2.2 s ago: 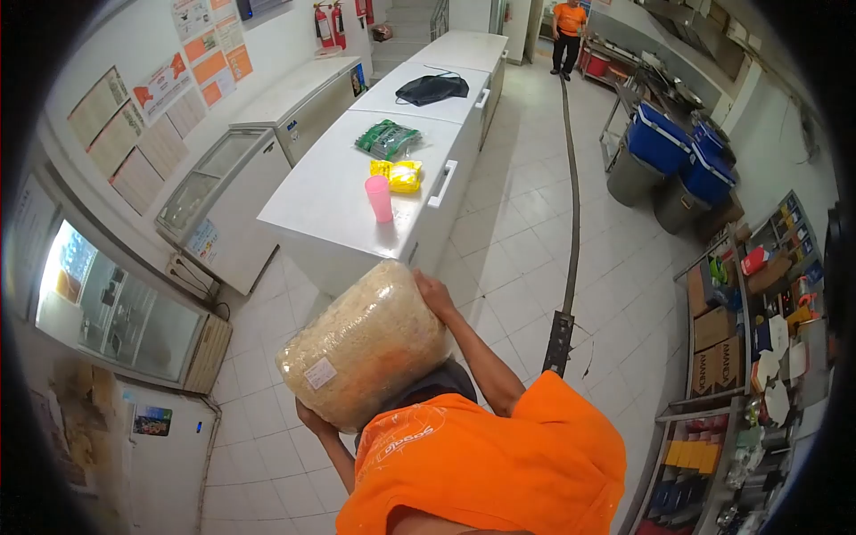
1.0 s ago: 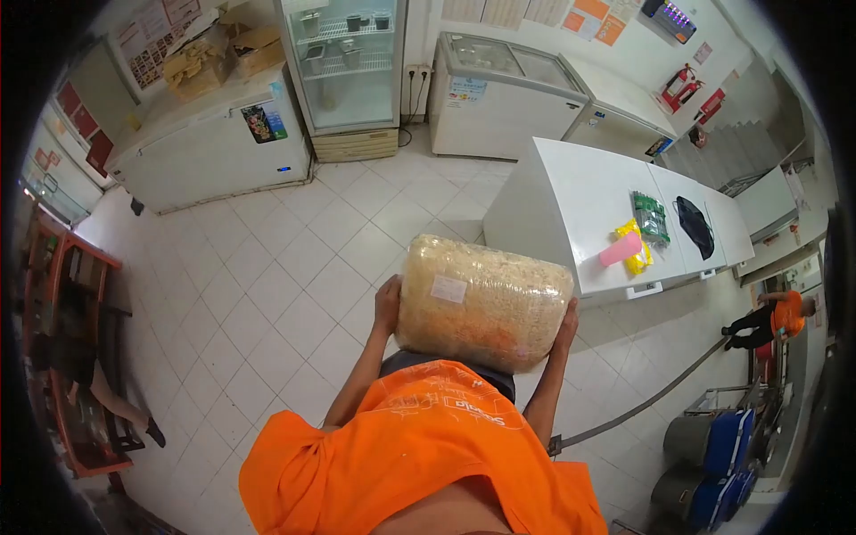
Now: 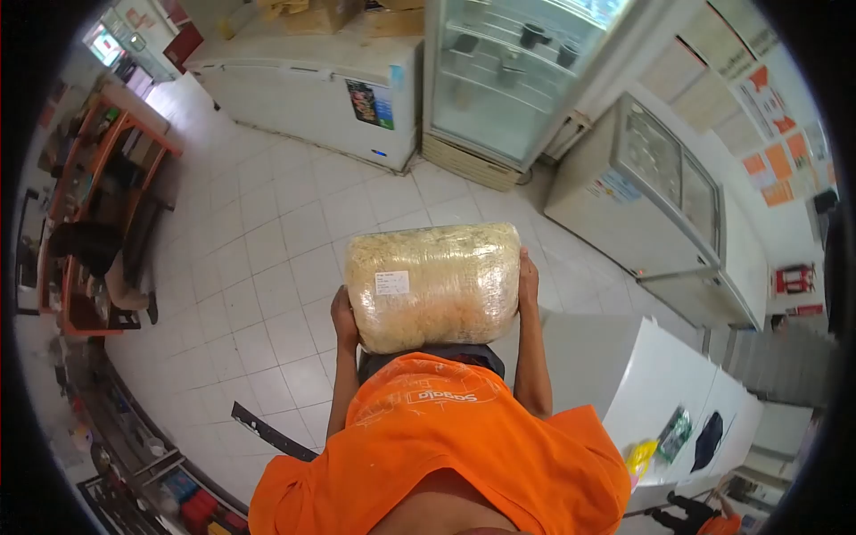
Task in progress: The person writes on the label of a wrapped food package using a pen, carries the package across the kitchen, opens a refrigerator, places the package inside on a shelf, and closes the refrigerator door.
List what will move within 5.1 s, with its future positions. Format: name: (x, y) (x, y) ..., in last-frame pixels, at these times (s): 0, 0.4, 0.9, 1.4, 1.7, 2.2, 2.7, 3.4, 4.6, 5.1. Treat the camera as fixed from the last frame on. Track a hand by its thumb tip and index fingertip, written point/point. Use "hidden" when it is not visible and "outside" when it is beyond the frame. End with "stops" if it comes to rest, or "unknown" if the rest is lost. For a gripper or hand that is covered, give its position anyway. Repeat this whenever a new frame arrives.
plastic-wrapped food package: (432, 286) (427, 282) (388, 161) (362, 128) (345, 118) stops
glass refrigerator door: (512, 78) (512, 78) (512, 78) (512, 78) (512, 78) (512, 78) (549, 52) (556, 48) (567, 170) (544, 124)
left hand: (346, 285)/(359, 292) (337, 269)/(351, 275) (313, 161)/(325, 165) (303, 121)/(314, 126) (298, 103)/(309, 109) (297, 104)/(307, 110) (297, 95)/(308, 102) stops
right hand: (524, 245)/(509, 251) (521, 245)/(509, 245) (472, 127)/(466, 142) (436, 100)/(435, 120) (417, 101)/(412, 120) (440, 67)/(453, 73) (444, 47)/(471, 47) (449, 55)/(470, 65) (514, 280)/(529, 304) (416, 122)/(415, 129)

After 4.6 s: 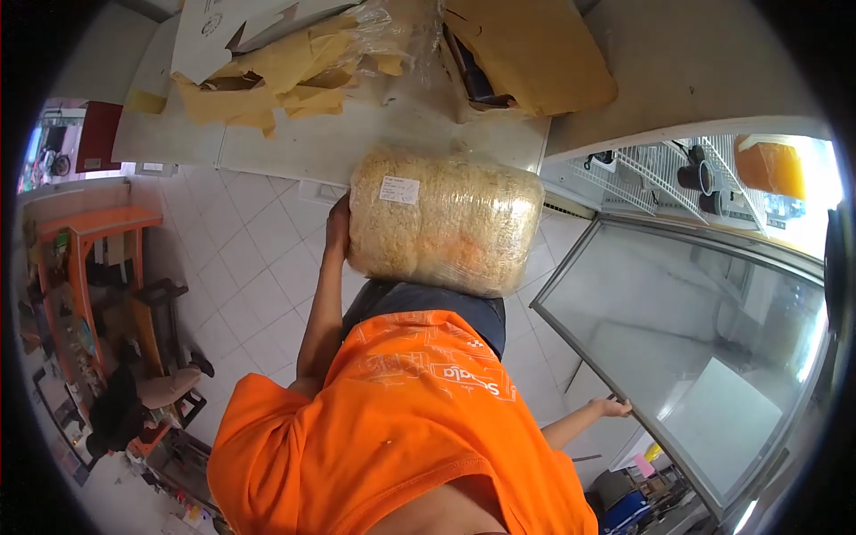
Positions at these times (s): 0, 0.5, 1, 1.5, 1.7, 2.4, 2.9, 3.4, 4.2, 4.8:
plastic-wrapped food package: (444, 222) (441, 222) (436, 222) (442, 230) (443, 228) (451, 220) (462, 226) (449, 251) (466, 244) (481, 176)
left hand: (347, 190)/(358, 185) (350, 190)/(362, 186) (347, 207)/(359, 204) (346, 226)/(359, 221) (347, 227)/(360, 222) (350, 219)/(363, 219) (362, 200)/(376, 202) (357, 215)/(372, 219) (374, 256)/(390, 251) (388, 209)/(405, 204)
right hand: (630, 397)/(633, 399) (555, 239)/(544, 232) (544, 198)/(530, 203) (543, 193)/(533, 208) (544, 192)/(534, 207) (546, 168)/(536, 186) (560, 186)/(548, 200) (555, 223)/(540, 231) (554, 171)/(555, 187) (525, 85)/(530, 87)

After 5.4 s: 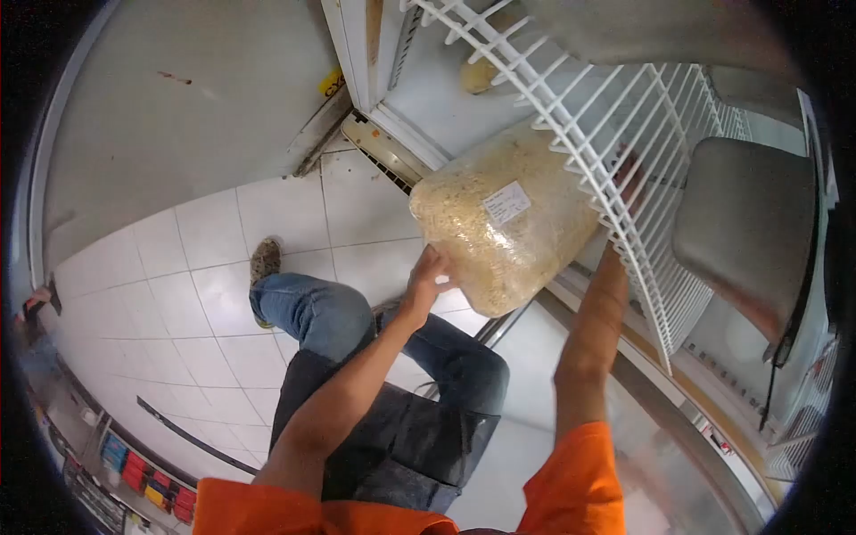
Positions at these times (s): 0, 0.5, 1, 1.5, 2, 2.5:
plastic-wrapped food package: (511, 214) (555, 175) (522, 168) stops
glass refrigerator door: (615, 441) (615, 441) (615, 441) (615, 441) (637, 507) (643, 521)
left hand: (442, 249)/(447, 240) (525, 243)/(525, 226) (293, 284)/(304, 288) unknown
right hand: (607, 174)/(614, 164) (537, 321)/(530, 318) (398, 397)/(394, 385) outside outside outside

